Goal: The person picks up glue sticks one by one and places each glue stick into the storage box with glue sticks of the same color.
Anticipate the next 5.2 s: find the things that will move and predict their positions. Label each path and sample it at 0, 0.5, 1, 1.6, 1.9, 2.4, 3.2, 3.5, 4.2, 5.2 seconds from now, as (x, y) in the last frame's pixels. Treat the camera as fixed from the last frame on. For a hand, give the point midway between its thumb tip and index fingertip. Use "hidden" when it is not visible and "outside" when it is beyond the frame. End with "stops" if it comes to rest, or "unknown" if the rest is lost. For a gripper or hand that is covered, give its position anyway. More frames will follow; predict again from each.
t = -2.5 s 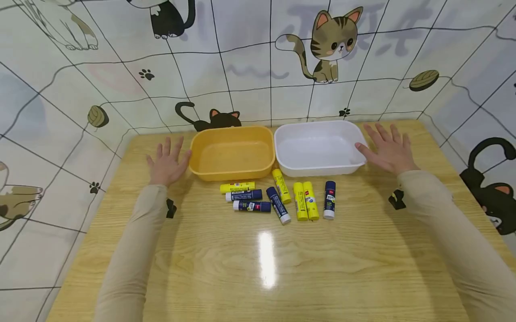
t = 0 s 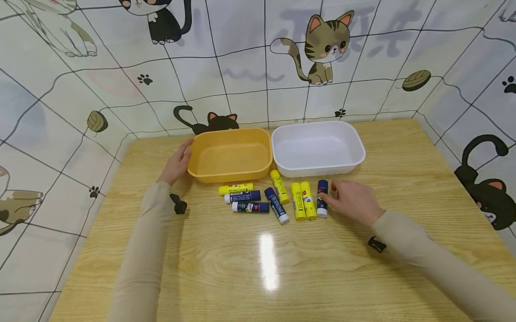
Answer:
dark blue glue stick: (322, 199) (321, 198) (322, 198) (321, 197) (322, 191) (327, 170) (328, 140) (329, 137) hidden (334, 150)
right hand: (332, 197) (327, 196) (325, 195) (322, 193) (323, 188) (329, 167) (330, 139) (333, 138) unknown

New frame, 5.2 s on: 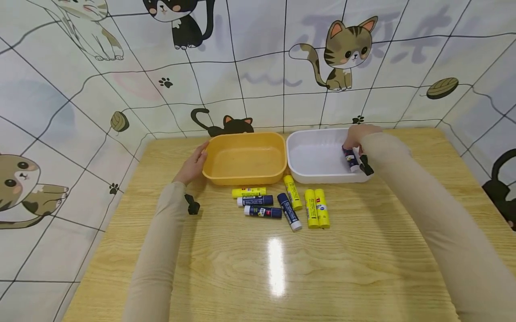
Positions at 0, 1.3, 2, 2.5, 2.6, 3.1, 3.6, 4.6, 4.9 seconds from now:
yellow glue stick: (322, 208) (322, 208) (322, 208) (321, 209) (321, 210) (323, 210) (320, 208) (299, 183) (291, 174)
right hand: (354, 146) (339, 177) (329, 207) (325, 207) (325, 207) (326, 208) (323, 206) (303, 180) (295, 172)

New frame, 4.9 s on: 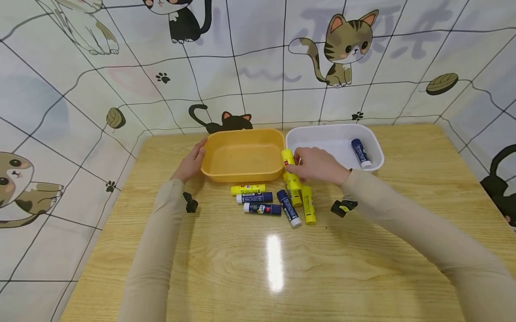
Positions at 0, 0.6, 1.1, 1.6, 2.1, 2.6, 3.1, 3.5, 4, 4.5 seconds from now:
yellow glue stick: (292, 170) (271, 154) (266, 147) (258, 150) (263, 159) (277, 157) stops
right hand: (295, 168) (274, 155) (267, 145) (261, 149) (265, 153) (266, 147) (286, 162) (301, 182) (314, 201) (313, 201)

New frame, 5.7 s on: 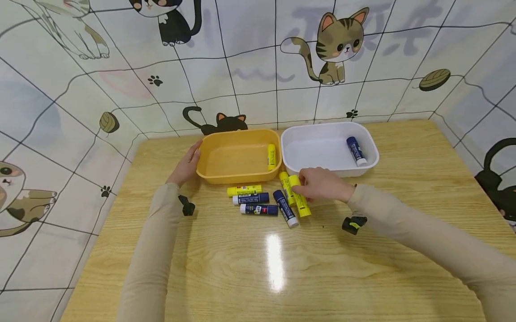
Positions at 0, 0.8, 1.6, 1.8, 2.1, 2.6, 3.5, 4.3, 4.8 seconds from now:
yellow glue stick: (300, 196) (279, 169) (264, 147) (260, 144) (259, 147) (261, 156) (263, 160) (263, 155) (263, 155)
right hand: (301, 190) (283, 163) (267, 143) (263, 141) (261, 142) (263, 146) (261, 151) (268, 161) (276, 172)

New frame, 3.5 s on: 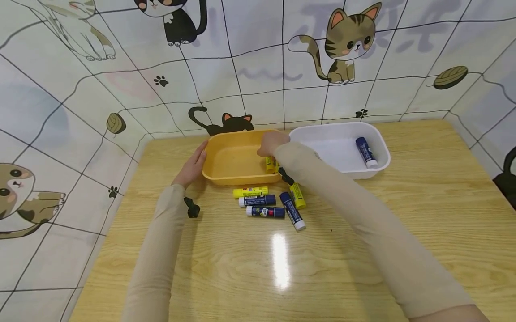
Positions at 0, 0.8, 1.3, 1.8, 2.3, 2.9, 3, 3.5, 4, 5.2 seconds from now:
yellow glue stick: (298, 195) (298, 195) (298, 195) (298, 195) (292, 189) (290, 190) (291, 190) (291, 190) (284, 191) (262, 162)
right hand: (268, 152) (275, 163) (283, 174) (294, 192) (300, 198) (304, 201) (305, 201) (306, 203) (298, 204) (276, 172)

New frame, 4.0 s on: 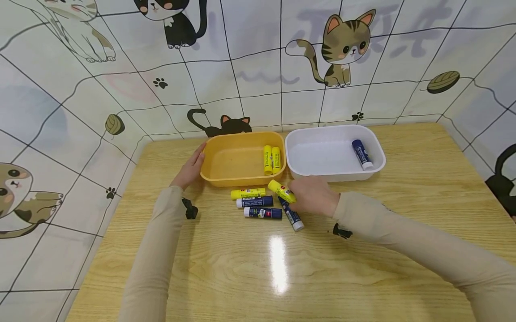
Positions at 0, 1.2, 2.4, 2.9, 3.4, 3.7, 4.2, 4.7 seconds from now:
yellow glue stick: (281, 191) (260, 162) (255, 144) (253, 147) (255, 153) (257, 161) stops
right hand: (295, 205) (274, 173) (266, 154) (259, 155) (258, 158) (258, 161) (257, 163) (261, 159)

